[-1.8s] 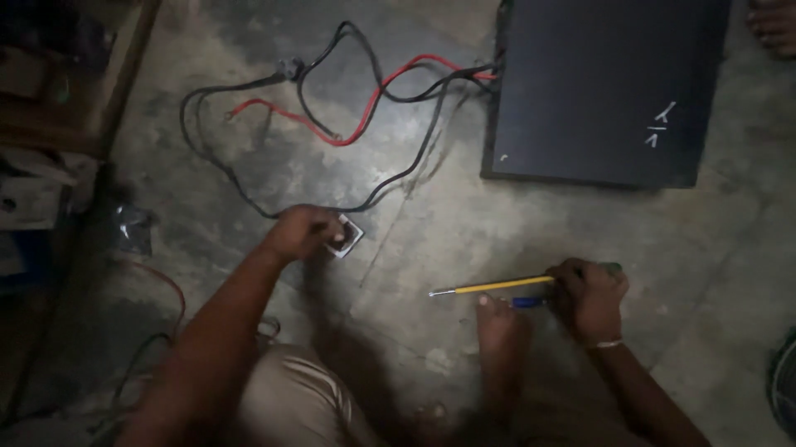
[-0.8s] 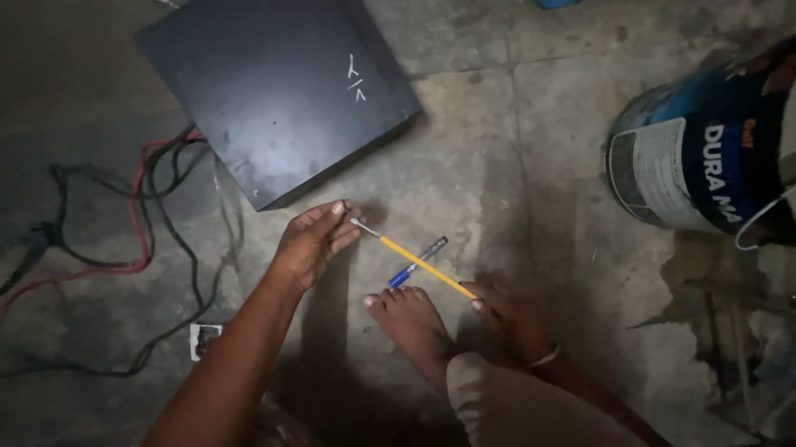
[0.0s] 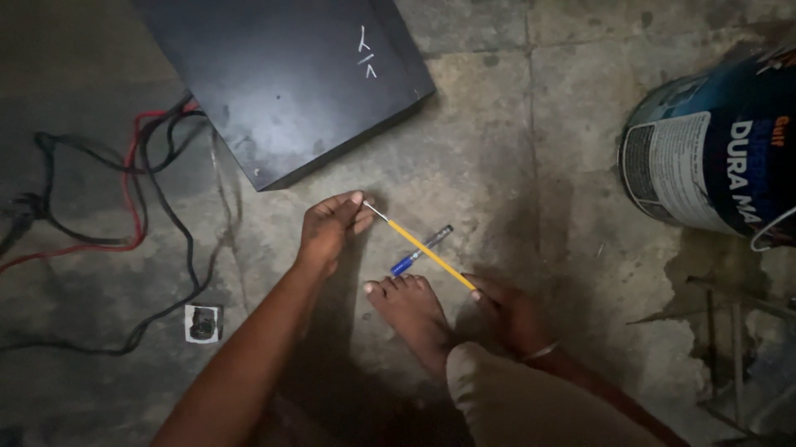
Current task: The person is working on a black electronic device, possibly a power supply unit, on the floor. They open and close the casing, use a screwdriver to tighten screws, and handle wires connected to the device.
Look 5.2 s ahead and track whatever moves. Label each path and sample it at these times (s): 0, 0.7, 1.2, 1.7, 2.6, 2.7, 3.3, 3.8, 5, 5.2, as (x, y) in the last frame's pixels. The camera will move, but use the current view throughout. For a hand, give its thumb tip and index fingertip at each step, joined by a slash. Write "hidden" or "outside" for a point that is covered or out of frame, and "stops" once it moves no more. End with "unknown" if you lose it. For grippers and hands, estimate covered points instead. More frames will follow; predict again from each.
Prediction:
yellow screwdriver with green handle: (438, 261) (405, 245) (399, 246) (406, 246) (408, 246) (408, 247) (402, 244) (401, 241) (411, 238) (409, 238)
small screw: (363, 201) (349, 177) (348, 169) (355, 170) stops
left hand: (356, 197)/(364, 198) (342, 178)/(349, 178) (343, 172)/(346, 168) (394, 228)/(402, 231) (402, 218)/(403, 222) (401, 219)/(407, 222) (406, 222)/(409, 232) (341, 213)/(335, 211) (236, 293)/(228, 290) (232, 287)/(230, 262)
right hand: (477, 296)/(469, 278) (431, 283)/(423, 275) (421, 277)/(413, 271) (422, 273)/(420, 280) (421, 269)/(420, 273) (420, 268)/(418, 277) (411, 267)/(412, 272) (429, 293)/(431, 291) (430, 282)/(435, 290) (431, 281)/(434, 283)

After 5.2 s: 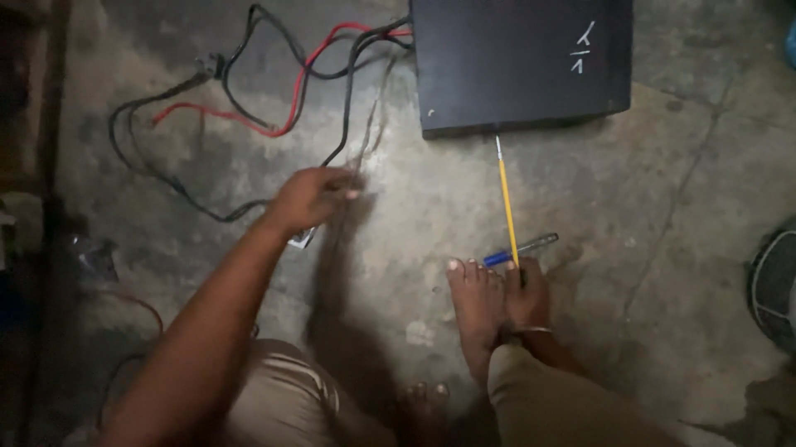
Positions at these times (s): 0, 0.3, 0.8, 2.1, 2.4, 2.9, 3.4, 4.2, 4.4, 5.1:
yellow screwdriver with green handle: (509, 217) (503, 222) (519, 229) (536, 304) (538, 304) (529, 281) (583, 286) (591, 275) (601, 229) (600, 214)
small screw: hidden hidden hidden hidden hidden hidden (557, 194) (559, 186) (581, 135) (602, 111)
left hand: (353, 198)/(354, 177) (434, 127)/(420, 111) (382, 172)/(371, 165) (301, 232)/(299, 228) (291, 215)/(298, 215) (419, 207)/(420, 209) (534, 183)/(536, 192) (541, 176)/(541, 184) (565, 132)/(562, 135) (586, 126)/(590, 128)
right hand: (516, 265)/(516, 268) (505, 264)/(506, 269) (522, 270)/(527, 266) (541, 338)/(546, 325) (543, 339)/(552, 320) (554, 343)/(561, 319) (602, 351)/(612, 320) (614, 339)/(626, 328) (616, 300)/(632, 275) (609, 283)/(612, 261)

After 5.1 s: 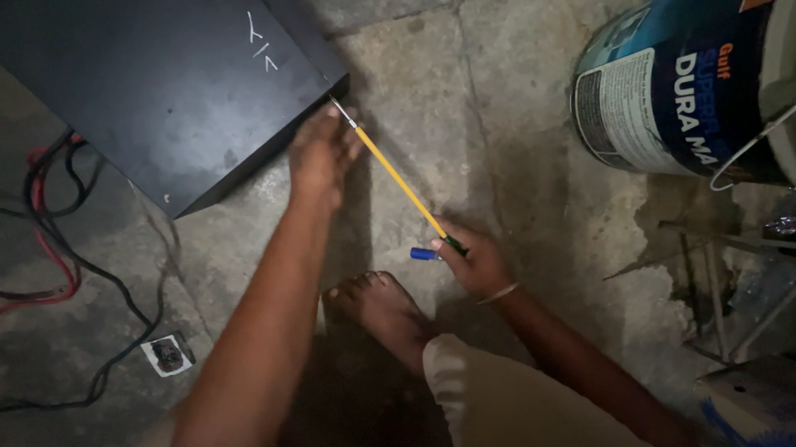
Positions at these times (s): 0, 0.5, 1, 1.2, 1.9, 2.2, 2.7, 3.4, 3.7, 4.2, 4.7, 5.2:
yellow screwdriver with green handle: (403, 185) (394, 193) (398, 193) (398, 194) (395, 195) (396, 194) (396, 186) (434, 193) (429, 206) (389, 267) (399, 263) (400, 260)
left hand: (338, 114)/(348, 112) (383, 149)/(383, 169) (388, 159)/(397, 162) (390, 160)/(385, 173) (387, 160)/(380, 175) (389, 157)/(392, 169) (325, 151)/(328, 146) (100, 353)/(98, 347) (90, 380)/(90, 363) (77, 379)/(78, 364) (82, 372)/(77, 360) (96, 364)/(83, 360)
right hand: (437, 245)/(435, 221) (440, 251)/(438, 250) (450, 239)/(435, 263) (444, 246)/(442, 257) (437, 244)/(434, 256) (443, 242)/(434, 259) (444, 237)/(446, 246) (341, 308)/(345, 304) (446, 276)/(454, 282) (398, 316)/(403, 310) (426, 315)/(432, 327) (430, 314)/(433, 313)

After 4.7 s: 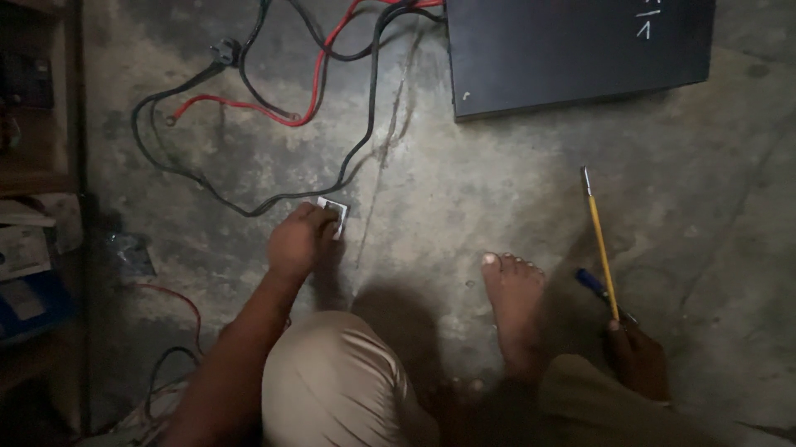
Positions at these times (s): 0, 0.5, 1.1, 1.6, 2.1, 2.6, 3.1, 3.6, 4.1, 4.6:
yellow screwdriver with green handle: (604, 261) (604, 259) (605, 258) (591, 255) (594, 271) (607, 269) (618, 264) (626, 262) (659, 213) (631, 175)
small screw: hidden hidden hidden hidden (576, 171) (603, 169) (597, 167) (596, 173) (628, 114) (625, 72)
left hand: (334, 226)/(333, 215) (336, 226)/(330, 217) (333, 226)/(324, 221) (422, 197)/(423, 182) (565, 160)/(571, 170) (575, 165)/(581, 171) (571, 162)/(574, 173) (571, 165)/(571, 176) (602, 107)/(604, 120) (600, 72)/(610, 78)
right hand: (617, 325)/(611, 341) (619, 327)/(616, 327) (498, 262)/(500, 256) (503, 264)/(501, 253) (625, 339)/(633, 338) (635, 333)/(639, 346) (646, 330)/(661, 334) (658, 332)/(678, 334) (693, 284)/(705, 267) (652, 244)/(653, 231)

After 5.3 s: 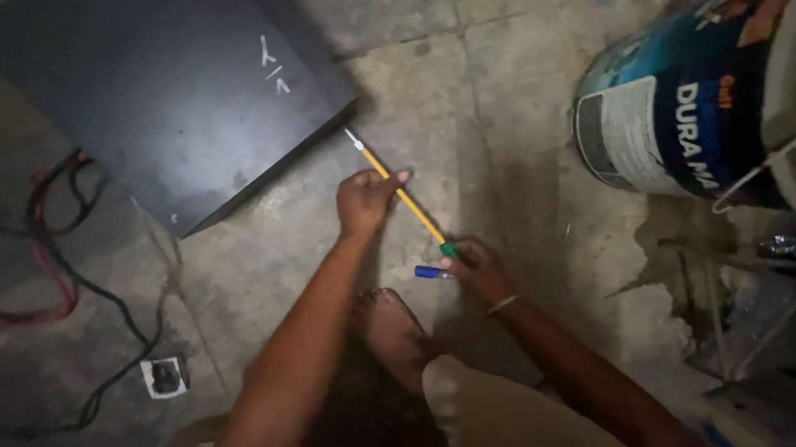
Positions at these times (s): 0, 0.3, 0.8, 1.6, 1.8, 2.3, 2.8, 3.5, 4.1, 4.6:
black box-shaped power device: (180, 97) (180, 97) (180, 97) (180, 97) (180, 97) (180, 97) (180, 97) (204, 147) (224, 136) (171, 155)
yellow screwdriver with green handle: (410, 204) (412, 207) (414, 204) (410, 208) (412, 209) (410, 202) (419, 201) (425, 251) stops
left hand: (403, 176)/(397, 187) (408, 184)/(399, 197) (415, 186)/(411, 201) (412, 193)/(414, 211) (414, 195)/(417, 213) (327, 222)/(329, 218) (283, 238)/(280, 230) (199, 237)/(173, 221) (64, 219)/(89, 234) (192, 235)/(148, 247)
right hand: (451, 256)/(449, 257) (449, 255)/(453, 256) (458, 240)/(454, 260) (443, 254)/(448, 261) (441, 253)/(451, 263) (430, 244)/(445, 267) (446, 239)/(454, 256) (385, 130)/(399, 112) (344, 197)/(365, 204) (239, 49)/(251, 34)

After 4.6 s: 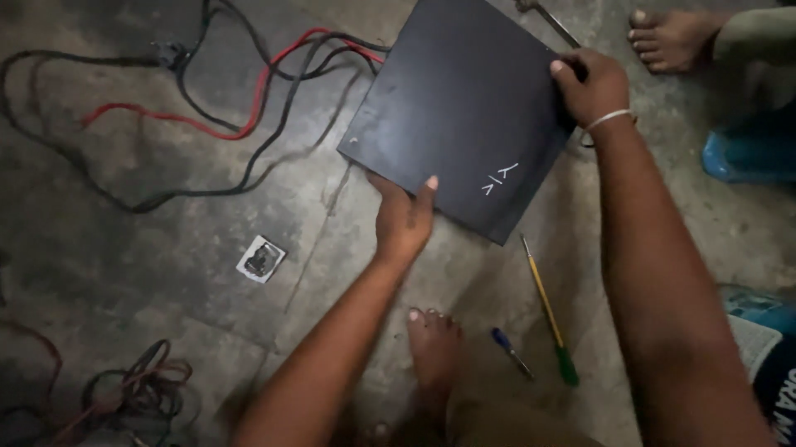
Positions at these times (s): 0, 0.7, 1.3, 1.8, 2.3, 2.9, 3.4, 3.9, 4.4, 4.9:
black box-shaped power device: (463, 114) (479, 140) (401, 108) (402, 105) (410, 108) (399, 118) (404, 119) (419, 106) stops
yellow screwdriver with green handle: (547, 305) (547, 305) (547, 305) (547, 305) (547, 305) (547, 305) (547, 305) (562, 298) (549, 306) (547, 307)
left hand: (432, 184)/(374, 166) (443, 214)/(343, 210) (350, 135)/(292, 97) (419, 213)/(362, 174) (411, 222)/(341, 175) (397, 212)/(345, 177) (345, 191)/(327, 149) (257, 254)/(259, 243) (264, 265)/(266, 252) (270, 259)/(268, 248)
right hand: (553, 65)/(564, 57) (543, 222)/(556, 209) (438, 239)/(434, 222) (538, 72)/(587, 49) (522, 143)/(532, 139) (467, 181)/(554, 125) (441, 202)/(520, 167) (546, 317)/(568, 306) (548, 330)/(561, 322) (545, 330)/(558, 323)

